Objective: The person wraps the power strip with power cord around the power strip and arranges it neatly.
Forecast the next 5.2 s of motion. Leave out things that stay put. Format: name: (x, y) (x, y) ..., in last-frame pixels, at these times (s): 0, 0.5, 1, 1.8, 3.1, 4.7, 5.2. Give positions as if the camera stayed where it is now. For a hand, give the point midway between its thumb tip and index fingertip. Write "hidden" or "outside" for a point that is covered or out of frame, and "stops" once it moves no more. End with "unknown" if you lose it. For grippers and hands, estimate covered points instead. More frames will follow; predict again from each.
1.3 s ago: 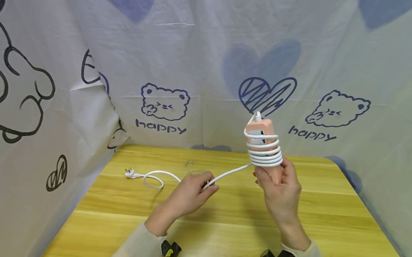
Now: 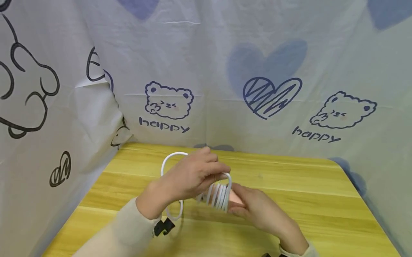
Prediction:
pink power strip with white cord: (214, 196) (212, 209) (224, 174) (248, 157) (237, 168) (225, 178) (223, 180)
left hand: (225, 176) (219, 172) (216, 182) (224, 186) (207, 185) unknown
right hand: (223, 195) (219, 208) (232, 181) (248, 168) (241, 175) (233, 180) (229, 178)

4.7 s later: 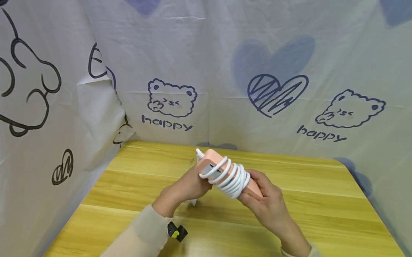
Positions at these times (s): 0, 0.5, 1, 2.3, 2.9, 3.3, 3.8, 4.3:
pink power strip with white cord: (229, 178) (227, 179) (236, 171) (246, 165) (250, 160) (261, 156) (222, 191) (227, 189)
right hand: (238, 180) (233, 178) (239, 173) (250, 165) (254, 164) (262, 162) (229, 190) (235, 184)

